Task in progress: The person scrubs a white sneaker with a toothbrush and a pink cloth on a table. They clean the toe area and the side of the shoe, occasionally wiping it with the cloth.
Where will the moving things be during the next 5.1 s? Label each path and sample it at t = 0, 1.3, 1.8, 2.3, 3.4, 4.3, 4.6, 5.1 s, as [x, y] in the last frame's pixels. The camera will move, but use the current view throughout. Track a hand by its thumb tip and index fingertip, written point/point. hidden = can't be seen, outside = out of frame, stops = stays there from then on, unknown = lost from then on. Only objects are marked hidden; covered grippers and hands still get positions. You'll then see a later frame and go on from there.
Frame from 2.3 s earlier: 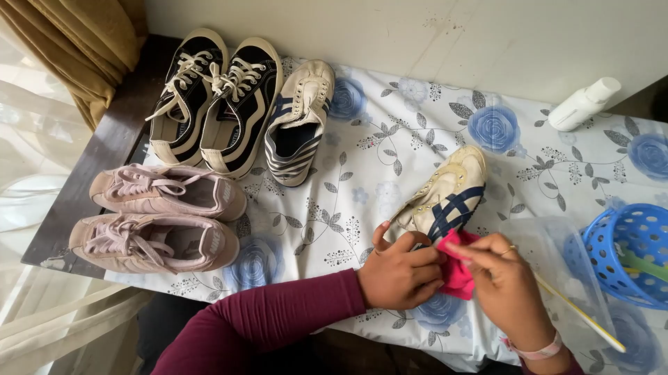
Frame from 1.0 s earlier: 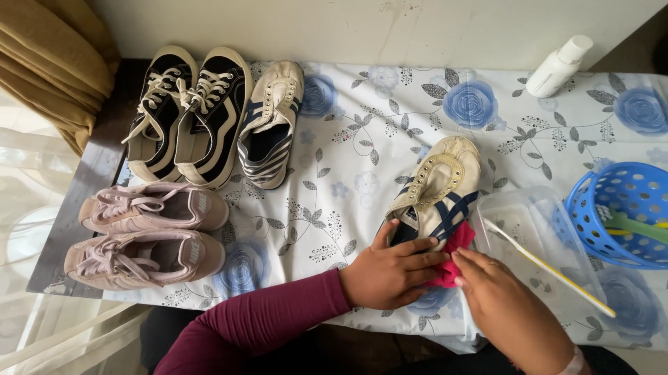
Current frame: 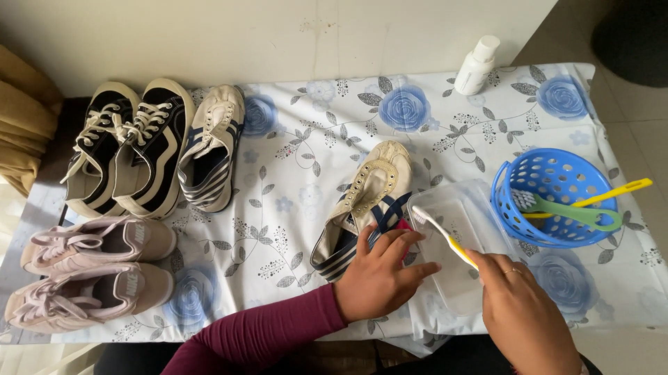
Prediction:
white and yellow toothbrush: [463, 255] [450, 263] [450, 260] [453, 261] [439, 240] [428, 237] [420, 242] [418, 235]
left hand: [419, 273]/[437, 264] [418, 280]/[441, 266] [419, 280]/[444, 266] [418, 278]/[442, 267] [376, 223]/[362, 198] [374, 215]/[361, 201] [365, 214]/[360, 194] [380, 227]/[361, 183]
right hand: [488, 286]/[467, 251] [482, 325]/[459, 268] [487, 324]/[456, 267] [483, 324]/[455, 264] [484, 282]/[448, 238] [468, 278]/[436, 235] [462, 286]/[427, 242] [465, 270]/[424, 242]

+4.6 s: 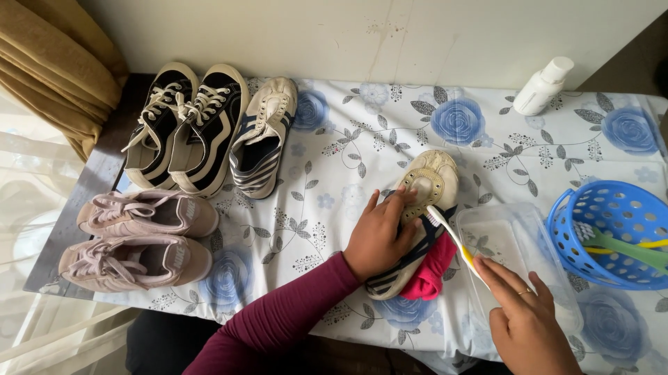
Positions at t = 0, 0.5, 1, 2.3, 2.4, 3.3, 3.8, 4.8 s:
white and yellow toothbrush: [470, 258] [470, 251] [482, 249] [482, 256] [475, 252] [468, 246] [482, 255] [481, 258]
left hand: [416, 221]/[412, 201] [429, 237]/[415, 191] [431, 237]/[409, 185] [435, 248]/[410, 186] stops
right hand: [508, 310]/[476, 260] [514, 294]/[474, 259] [551, 286]/[491, 249] [545, 292]/[489, 254] [534, 294]/[483, 255] [525, 285]/[474, 251] [546, 292]/[488, 257] [547, 296]/[489, 262]

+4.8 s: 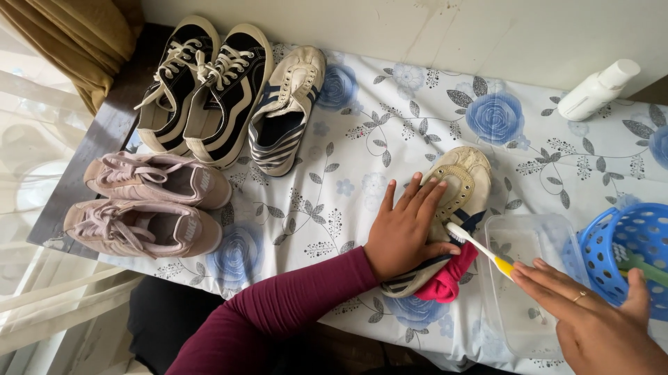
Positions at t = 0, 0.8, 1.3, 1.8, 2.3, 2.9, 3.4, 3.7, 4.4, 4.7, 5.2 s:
white and yellow toothbrush: [505, 268] [506, 263] [499, 262] [504, 260] [491, 254] [504, 265] [493, 257] [506, 264] [506, 267] [501, 265] [510, 264]
right hand: [572, 316]/[515, 273] [572, 313]/[516, 269] [559, 312]/[507, 267] [569, 311]/[513, 264] [545, 303]/[498, 256] [562, 310]/[512, 268] [550, 304]/[503, 262] [561, 312]/[513, 267] [572, 316]/[513, 274] [560, 317]/[509, 272] [567, 309]/[518, 266]

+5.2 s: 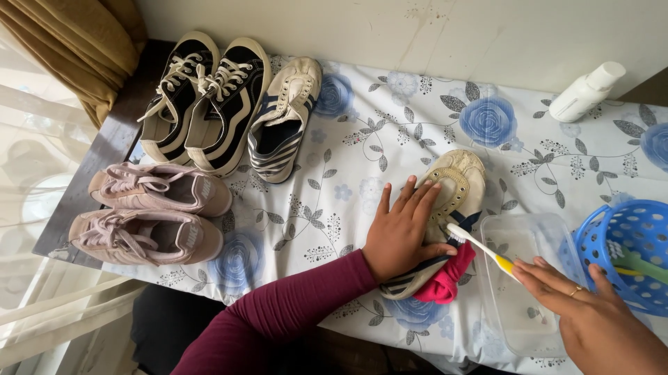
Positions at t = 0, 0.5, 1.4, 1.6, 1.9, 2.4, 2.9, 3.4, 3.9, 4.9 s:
white and yellow toothbrush: [506, 266] [490, 259] [506, 264] [497, 254] [492, 250] [497, 253] [506, 247] [498, 246] [505, 254] [496, 244]
right hand: [564, 309]/[514, 267] [551, 309]/[500, 267] [562, 313]/[513, 266] [554, 306]/[504, 263] [547, 303]/[498, 258] [555, 307]/[504, 263] [558, 299]/[512, 251] [550, 301]/[505, 251] [563, 306]/[510, 257] [550, 303]/[500, 249]

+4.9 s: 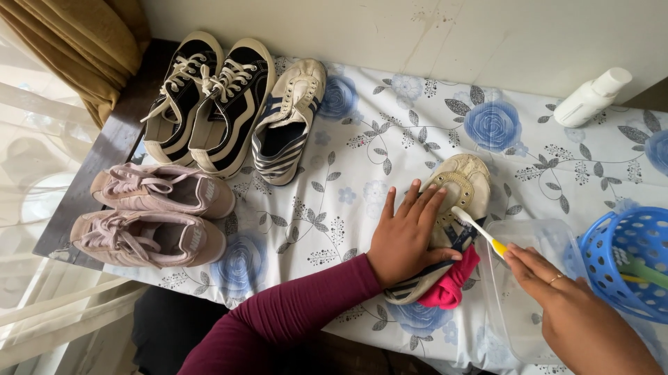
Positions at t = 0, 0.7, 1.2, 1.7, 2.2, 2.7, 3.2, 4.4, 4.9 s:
white and yellow toothbrush: [500, 249] [502, 251] [498, 255] [505, 258] [495, 255] [498, 263] [504, 268] [492, 251] [502, 256]
right hand: [554, 309]/[504, 254] [559, 310]/[507, 256] [557, 312]/[503, 262] [562, 311]/[512, 260] [554, 312]/[500, 257] [554, 312]/[505, 268] [568, 311]/[512, 268] [549, 305]/[499, 256] [554, 314]/[506, 263]

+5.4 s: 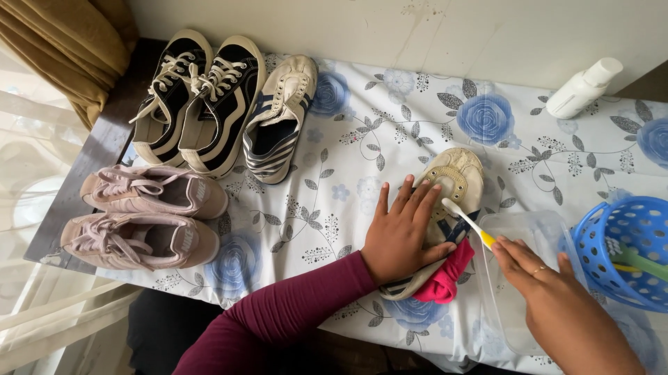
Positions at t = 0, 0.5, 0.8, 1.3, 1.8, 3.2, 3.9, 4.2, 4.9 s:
white sneaker with navy stripes: [435, 222] [435, 221] [436, 222] [429, 222] [421, 224] [411, 227] [408, 219] stops
white and yellow toothbrush: [488, 241] [494, 250] [481, 243] [491, 242] [486, 246] [491, 246] [468, 256] [462, 252] [478, 256]
left hand: [457, 249]/[437, 187] [455, 248]/[437, 188] [461, 270]/[441, 188] [439, 255]/[432, 189] [426, 262]/[418, 194] [412, 280]/[408, 201] [426, 278]/[404, 199] [425, 274]/[402, 200] [425, 272]/[402, 198]
right hand: [548, 296]/[494, 250] [549, 308]/[499, 255] [540, 299]/[488, 256] [542, 296]/[498, 250] [539, 292]/[495, 252] [543, 297]/[497, 250] [514, 299]/[476, 261] [510, 290]/[470, 252] [541, 300]/[487, 261]

